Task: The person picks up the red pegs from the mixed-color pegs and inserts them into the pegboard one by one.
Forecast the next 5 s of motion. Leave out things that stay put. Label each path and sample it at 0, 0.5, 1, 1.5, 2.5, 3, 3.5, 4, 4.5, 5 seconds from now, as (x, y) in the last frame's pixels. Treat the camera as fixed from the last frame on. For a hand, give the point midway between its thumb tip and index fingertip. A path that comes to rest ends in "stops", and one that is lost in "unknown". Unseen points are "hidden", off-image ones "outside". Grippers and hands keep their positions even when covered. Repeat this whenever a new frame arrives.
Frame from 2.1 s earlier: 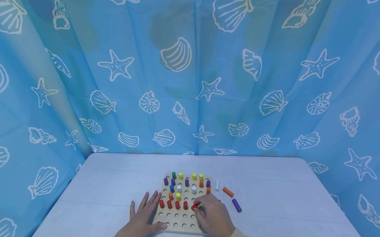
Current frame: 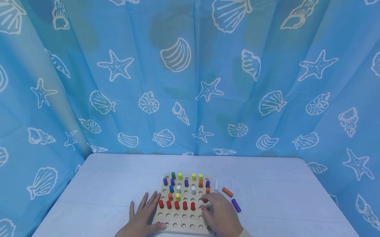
red cylindrical peg: hidden hidden hidden (221, 223) (220, 219) (221, 219) (222, 220) (222, 218) (222, 215) (219, 211)
right hand: (202, 200) (208, 202) (215, 203) (219, 210) (219, 218) (219, 219) (220, 219) (221, 218) (221, 213) (218, 209)

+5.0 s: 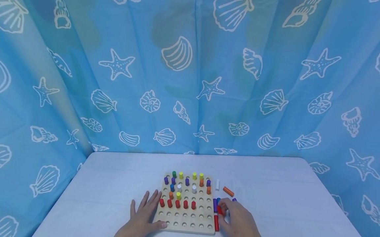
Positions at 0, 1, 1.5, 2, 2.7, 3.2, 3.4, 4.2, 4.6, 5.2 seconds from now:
red cylindrical peg: (220, 210) (213, 204) (210, 201) (207, 201) (203, 204) stops
right hand: (219, 208) (212, 200) (210, 199) (206, 199) (204, 201) (204, 200) (203, 200) (202, 202) (202, 202) (209, 202)

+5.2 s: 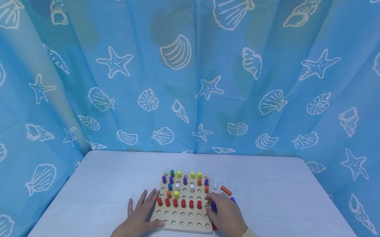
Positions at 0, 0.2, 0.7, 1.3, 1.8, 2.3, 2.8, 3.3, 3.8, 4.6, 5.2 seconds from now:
red cylindrical peg: (214, 226) (214, 226) (214, 226) (214, 226) (214, 226) (214, 221) (214, 220) (214, 219) (214, 220) (215, 218) (215, 216)
right hand: (207, 201) (209, 203) (213, 209) (214, 215) (214, 216) (214, 215) (214, 215) (214, 215) (214, 217) (215, 216) (214, 213)

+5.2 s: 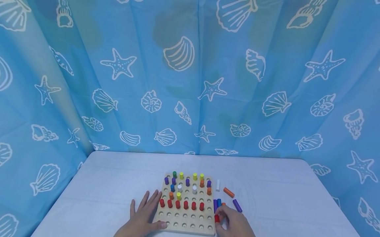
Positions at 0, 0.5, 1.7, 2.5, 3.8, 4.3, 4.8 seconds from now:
red cylindrical peg: (217, 219) (217, 215) (217, 207) (213, 206) stops
right hand: (216, 216) (216, 211) (216, 204) (213, 202) (211, 203) stops

